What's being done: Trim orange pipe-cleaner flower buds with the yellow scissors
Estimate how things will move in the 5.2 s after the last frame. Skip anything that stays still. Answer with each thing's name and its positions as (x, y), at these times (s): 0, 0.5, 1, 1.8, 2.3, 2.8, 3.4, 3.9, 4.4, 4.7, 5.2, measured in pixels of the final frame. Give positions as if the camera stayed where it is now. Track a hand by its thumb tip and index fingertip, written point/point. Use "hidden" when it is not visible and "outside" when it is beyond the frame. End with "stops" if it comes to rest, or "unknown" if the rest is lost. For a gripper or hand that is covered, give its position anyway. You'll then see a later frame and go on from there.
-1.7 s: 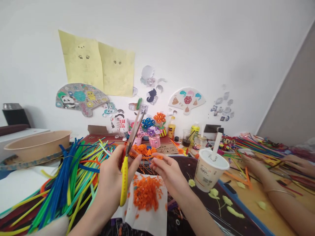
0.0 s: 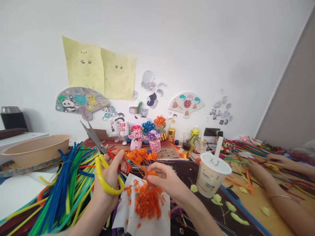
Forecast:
yellow-handled scissors: (104, 155) (114, 161) (112, 162) (109, 165) (117, 166) (118, 165) (127, 161) (124, 160) stops
orange pipe-cleaner flower bud with stem: (150, 176) (146, 187) (144, 190) (144, 187) (142, 192) (142, 187) (148, 175) (151, 179) (154, 180) (152, 183) (147, 180)
left hand: (128, 149)/(120, 157) (133, 154)/(126, 166) unknown
right hand: (145, 177)/(147, 174) (147, 191)/(144, 185) (145, 209)/(145, 187) (139, 203)/(137, 181) (138, 215)/(131, 190) (137, 209)/(133, 187) (143, 184)/(142, 176) (144, 186)/(141, 181) (147, 189)/(146, 181) (147, 192)/(144, 184) (146, 183)/(143, 180)

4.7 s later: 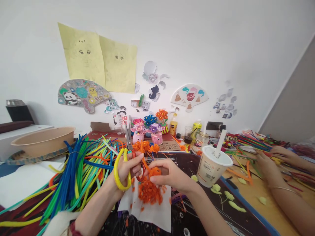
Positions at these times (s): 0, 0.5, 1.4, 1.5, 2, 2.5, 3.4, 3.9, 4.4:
yellow-handled scissors: (127, 153) (127, 152) (130, 152) (131, 152) (129, 151) (131, 151) (134, 151) (146, 163) (145, 163)
orange pipe-cleaner flower bud with stem: (154, 172) (149, 170) (151, 165) (151, 162) (151, 159) (152, 161) (155, 158) (165, 150) (164, 150)
left hand: (147, 154)/(141, 158) (146, 151)/(140, 163) (150, 155)/(143, 155) (151, 156)/(143, 156) (148, 154)/(141, 155) (151, 155)/(143, 156) (147, 151)/(142, 160) (152, 167)/(144, 169) (150, 163)/(142, 170)
right hand: (149, 180)/(146, 173) (148, 173)/(145, 169) (146, 171)/(149, 163) (146, 169)/(150, 160) (152, 161)/(153, 157) (152, 164)/(152, 155) (150, 164)/(154, 157) (159, 154)/(165, 146) (157, 156)/(162, 145)

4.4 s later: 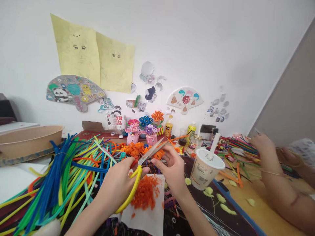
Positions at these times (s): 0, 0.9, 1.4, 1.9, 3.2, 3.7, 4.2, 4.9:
orange pipe-cleaner flower bud with stem: (158, 153) (160, 153) (159, 155) (158, 157) (155, 163) (156, 163) stops
left hand: (144, 167)/(135, 175) (142, 168)/(133, 178) (141, 171)/(134, 178) (140, 171)/(134, 180) (141, 172)/(135, 177) (142, 172)/(136, 182) (141, 172)/(135, 183) (141, 172)/(137, 179)
right hand: (152, 160)/(157, 149) (156, 157)/(157, 149) (154, 158)/(155, 151) (161, 151)/(159, 151) (158, 154)/(156, 158) (158, 153)/(157, 159) (158, 154)/(158, 160) (156, 155)/(154, 160)

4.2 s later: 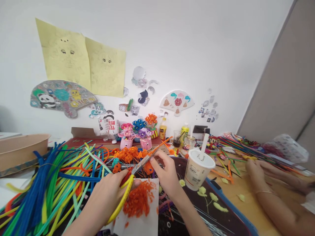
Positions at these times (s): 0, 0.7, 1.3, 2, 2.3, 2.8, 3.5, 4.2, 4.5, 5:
orange pipe-cleaner flower bud with stem: (149, 168) (148, 170) (148, 170) (149, 169) (148, 169) (148, 170) (146, 172) stops
left hand: (134, 177)/(128, 190) (134, 178)/(130, 186) (135, 179)/(131, 183) (134, 179)/(129, 193) (137, 179)/(129, 196) (137, 179)/(127, 196) (136, 180)/(129, 193) (137, 180)/(127, 196) (135, 182)/(128, 195) (137, 179)/(133, 189)
right hand: (151, 157)/(151, 164) (149, 159)/(147, 164) (150, 158)/(148, 163) (151, 157)/(151, 161) (151, 158)/(152, 162) (150, 157)/(151, 161) (148, 160)/(148, 164) (148, 160)/(148, 164) (148, 160)/(148, 164) (146, 162)/(145, 166)

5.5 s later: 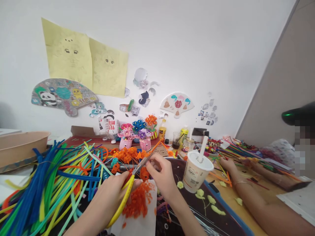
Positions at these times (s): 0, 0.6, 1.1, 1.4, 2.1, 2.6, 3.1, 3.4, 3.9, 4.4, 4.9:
orange pipe-cleaner flower bud with stem: (145, 173) (144, 174) (142, 175) (142, 175) (143, 176) (143, 181) (141, 182) (140, 183) (140, 184) (141, 179) (141, 180)
left hand: (136, 178)/(129, 192) (136, 181)/(128, 195) (138, 180)/(131, 196) (136, 182)/(132, 191) (137, 181)/(133, 194) (136, 185)/(129, 195) (137, 185)/(134, 190) (139, 184)/(133, 195) (136, 184)/(132, 189) (135, 185)/(129, 195) (137, 185)/(130, 200)
right hand: (146, 163)/(144, 167) (149, 158)/(151, 163) (146, 160)/(148, 166) (146, 161)/(149, 166) (147, 162)/(149, 167) (150, 163)/(152, 166) (147, 165)/(150, 168) (147, 165)/(152, 170) (146, 166)/(150, 169) (151, 162)/(153, 164) (151, 162)/(155, 166)

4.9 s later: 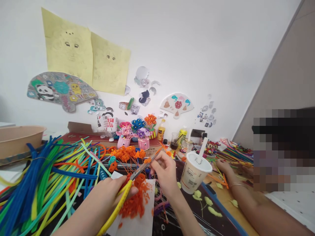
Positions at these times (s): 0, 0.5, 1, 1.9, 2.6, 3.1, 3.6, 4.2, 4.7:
yellow-handled scissors: (130, 181) (131, 180) (133, 180) (129, 179) (126, 183) (124, 183) (123, 177) stops
orange pipe-cleaner flower bud with stem: (140, 179) (140, 179) (139, 180) (139, 185) (141, 189) (140, 188) (139, 184) (139, 180) (142, 180)
left hand: (136, 184)/(128, 199) (135, 186)/(127, 196) (135, 186)/(130, 196) (132, 189)/(128, 192) (137, 190)/(123, 201) (136, 190)/(124, 207) (131, 183)/(128, 185) (131, 186)/(121, 195) (129, 188)/(116, 196)
right hand: (150, 161)/(155, 165) (152, 161)/(155, 166) (149, 163)/(152, 167) (151, 161)/(154, 166) (150, 165)/(151, 167) (149, 172)/(149, 174) (151, 160)/(152, 166) (153, 158)/(152, 164) (152, 158)/(151, 163)

